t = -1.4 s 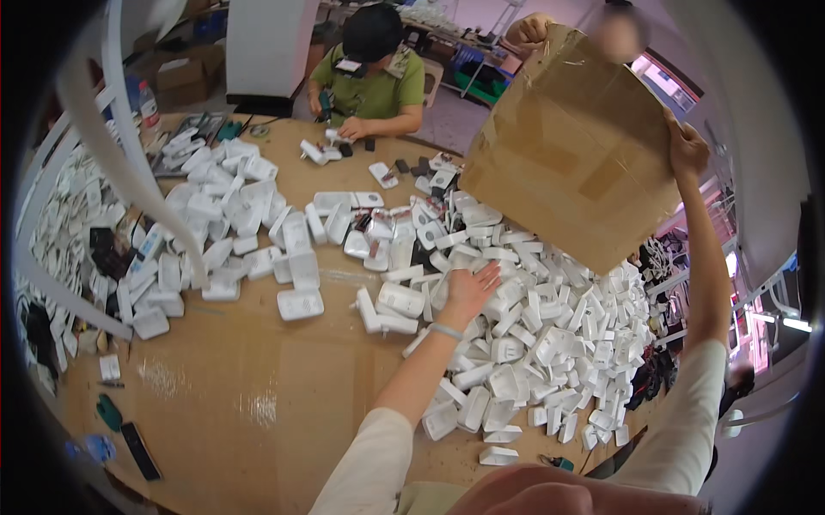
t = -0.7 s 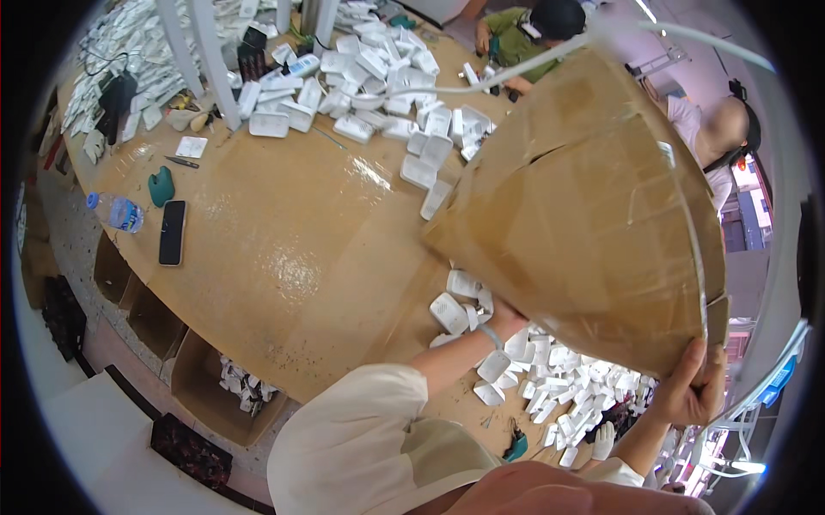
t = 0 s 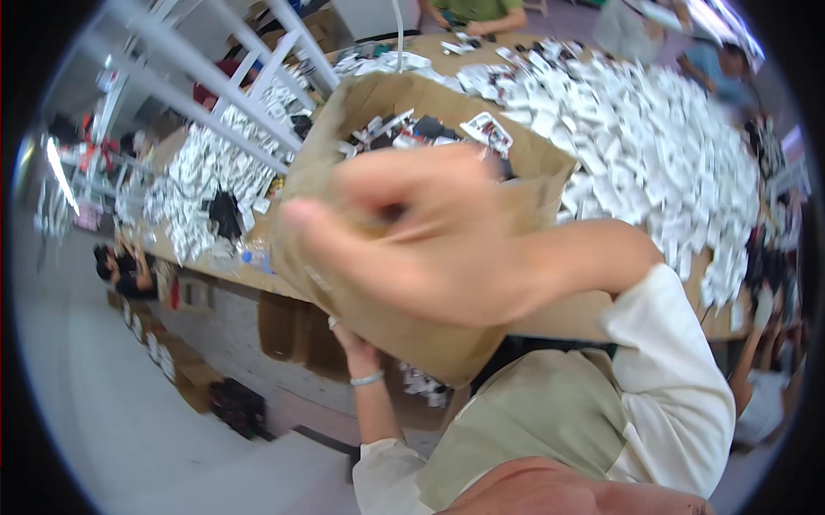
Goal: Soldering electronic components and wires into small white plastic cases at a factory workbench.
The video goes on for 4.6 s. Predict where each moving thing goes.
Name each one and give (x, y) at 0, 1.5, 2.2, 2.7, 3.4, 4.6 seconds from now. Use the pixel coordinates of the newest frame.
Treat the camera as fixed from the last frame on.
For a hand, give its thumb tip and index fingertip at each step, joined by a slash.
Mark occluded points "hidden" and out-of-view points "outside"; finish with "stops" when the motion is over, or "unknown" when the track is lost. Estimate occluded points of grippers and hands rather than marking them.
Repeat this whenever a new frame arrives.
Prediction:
cardboard box of wired parts: (412, 219) (492, 207) (459, 202) (485, 212) stops
beige plastic stool: hidden hidden (589, 437) (569, 449) (531, 438) (564, 358)
left hand: (339, 298)/(359, 278) (352, 297)/(365, 288) (387, 286)/(398, 283) (440, 295)/(438, 303) (441, 286)/(423, 282) (490, 320)/(475, 322)
right hand: (316, 215)/(378, 232) (508, 302)/(507, 290) (547, 321)/(550, 310) (554, 422)/(552, 428) (515, 431)/(523, 433) (610, 340)/(614, 339)

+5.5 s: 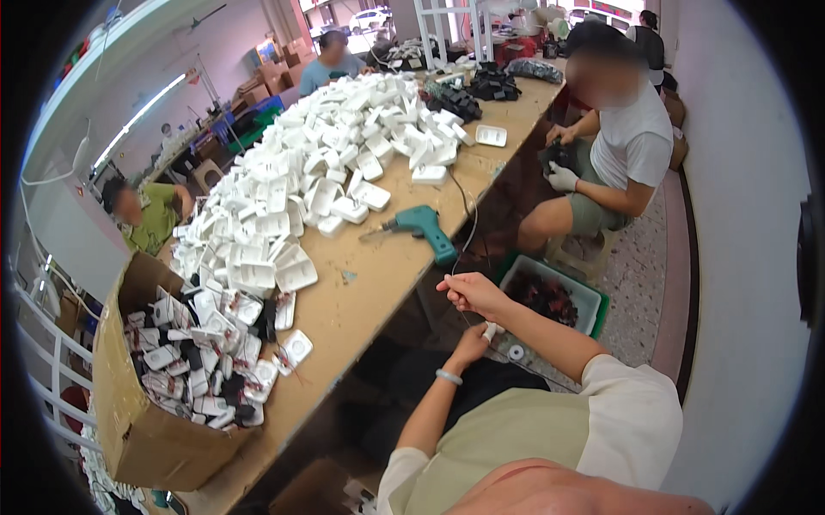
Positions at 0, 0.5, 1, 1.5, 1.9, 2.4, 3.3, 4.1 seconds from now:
thin solder wire: (456, 264) (456, 302) (432, 338) (442, 328) (433, 313) (469, 311) (470, 307) (436, 360)
left hand: (496, 330)/(501, 330) (454, 313)/(459, 330) (433, 336)/(432, 346) (442, 334)/(439, 346) (471, 334)/(472, 326) (531, 319)/(514, 328) (506, 315)/(515, 323) (466, 362)/(493, 375)
right hand: (445, 273)/(438, 288) (500, 333)/(508, 344) (499, 330)/(500, 331) (566, 263)/(562, 267) (579, 183)/(558, 176) (601, 117)/(553, 100) (609, 229)/(585, 238) (525, 338)/(521, 339)

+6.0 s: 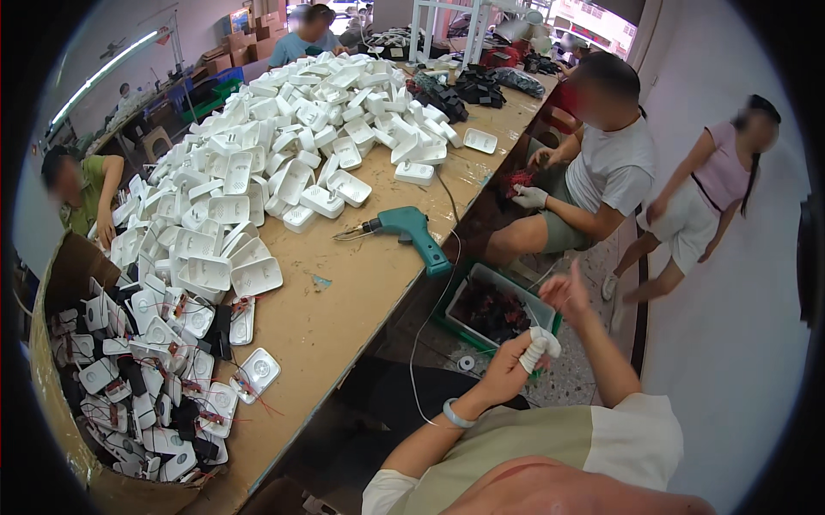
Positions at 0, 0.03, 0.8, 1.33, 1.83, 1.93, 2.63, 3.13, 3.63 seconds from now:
thin solder wire: (414, 386) (413, 385) (407, 391) (392, 392) (450, 372) (447, 367) hidden hidden hidden
white plastic case: (255, 277) (255, 277) (255, 277) (255, 277) (255, 277) (255, 277) (255, 277) (255, 277) (281, 285)
left hand: (544, 345)/(554, 358) (549, 345)/(559, 360) (504, 313)/(515, 325) (455, 352)/(460, 352) (437, 373)/(430, 370) (422, 377)/(414, 368) (93, 413)/(209, 384) unknown
right hand: (563, 268)/(541, 288) (556, 277)/(536, 295) (537, 293)/(529, 302) (655, 233)/(642, 240) (507, 375)/(517, 366) (495, 367)/(503, 360) (413, 252)/(428, 228) (407, 256)/(404, 242) (407, 280)/(404, 258)

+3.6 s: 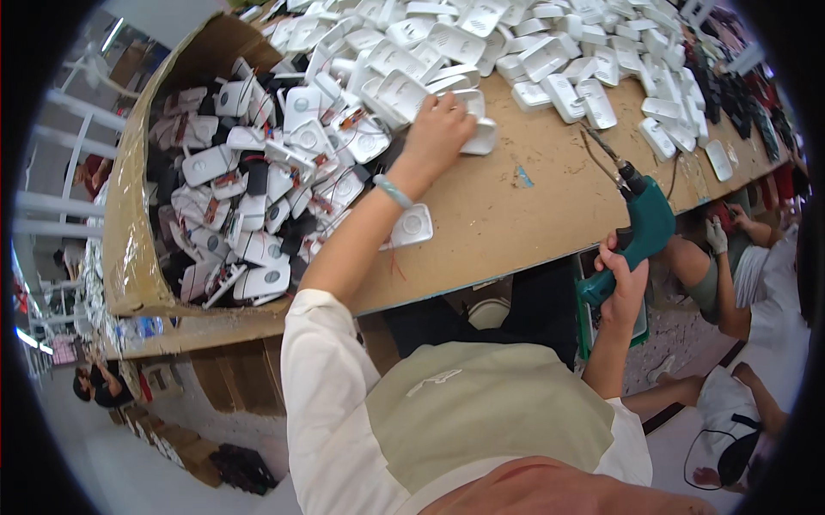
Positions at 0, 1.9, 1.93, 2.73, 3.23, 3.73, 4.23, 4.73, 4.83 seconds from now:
teal soldering gun: (644, 221) (602, 259) (602, 257) (578, 254) stops
white plastic case: (474, 135) (496, 193) stops
left hand: (458, 131)/(461, 126) (496, 226)/(495, 214) (496, 224)/(495, 213) (495, 212)/(491, 206) stops
right hand: (607, 251)/(616, 225) (587, 278)/(593, 270) (586, 277)/(592, 268) (568, 274)/(576, 259) stops

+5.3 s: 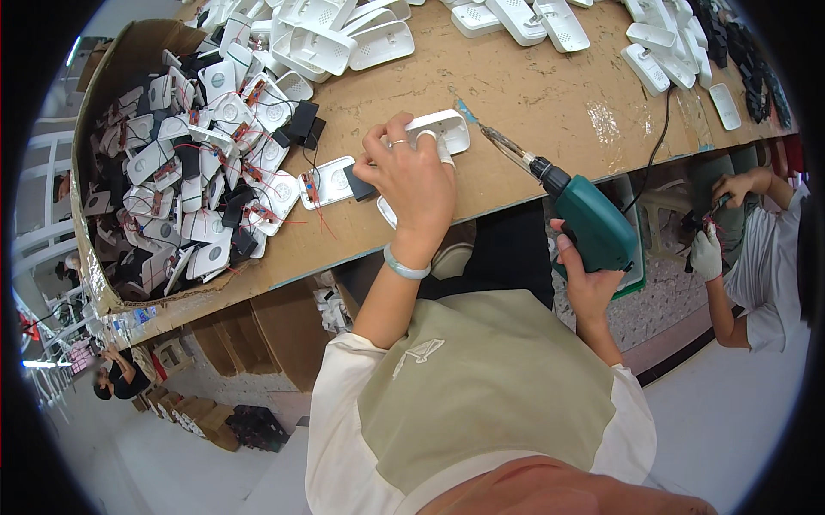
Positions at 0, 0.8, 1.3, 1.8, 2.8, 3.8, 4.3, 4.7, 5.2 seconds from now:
teal soldering gun: (593, 221) (601, 213) (605, 214) (593, 212) (533, 191) (533, 186) (538, 190) (587, 207) (598, 206)
white cover with wired circuit board: (389, 209) (420, 195) (420, 195) (426, 191) (448, 179) (450, 178) (451, 178) (450, 178) (424, 185)
left hand: (429, 159)/(427, 147) (414, 227)/(396, 208) (412, 193)/(394, 168) (447, 175)/(432, 155) (427, 145)/(426, 142) (427, 144)/(426, 139) (428, 143)/(425, 139) (428, 144)/(425, 139) (434, 160)/(424, 141)
right hand: (561, 235)/(571, 211) (564, 233)/(571, 208) (566, 233)/(574, 209) (559, 231)/(563, 210) (523, 209)/(534, 194) (525, 203)/(536, 192) (528, 208)/(539, 196) (556, 222)/(563, 206) (566, 221)/(574, 202)

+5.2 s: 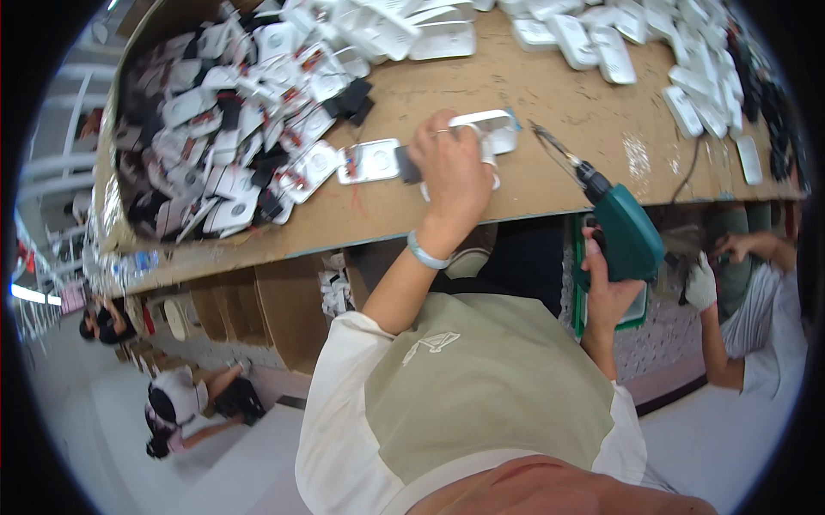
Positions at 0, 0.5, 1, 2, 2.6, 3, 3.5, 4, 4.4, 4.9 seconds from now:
teal soldering gun: (624, 232) (634, 218) (589, 212) (651, 214) (646, 203) (612, 182) (612, 197) (589, 255) (583, 256) (566, 249)
white plastic case: (483, 130) (288, 267) (335, 285) hidden hidden hidden hidden hidden hidden hidden
white cover with wired circuit board: (464, 180) (306, 310) (333, 305) hidden hidden hidden hidden hidden hidden hidden
white plastic case: hidden hidden hidden hidden (416, 22) (483, 145) (479, 145) (479, 145) (484, 133) (476, 122)
white cover with wired circuit board: (369, 161) (369, 161) (369, 161) (369, 161) (369, 161) (369, 161) (376, 159) (427, 164) (449, 159) (477, 184)
left hand: (478, 159)/(472, 139) (279, 283)/(295, 256) (349, 290)/(348, 287) (399, 261)/(399, 263) (429, 75)/(428, 51) (451, 195)/(467, 176) (352, 205)/(358, 198) (443, 183)/(447, 165) (479, 174)/(484, 163) (474, 149)/(474, 140)
right hand: (592, 240)/(602, 224) (597, 229)/(610, 207) (553, 227)/(561, 209) (608, 223)/(626, 195) (626, 227)/(623, 192) (594, 213)/(584, 182) (583, 230)/(575, 196) (556, 264)/(563, 252) (557, 265)/(559, 260) (543, 260)/(552, 249)

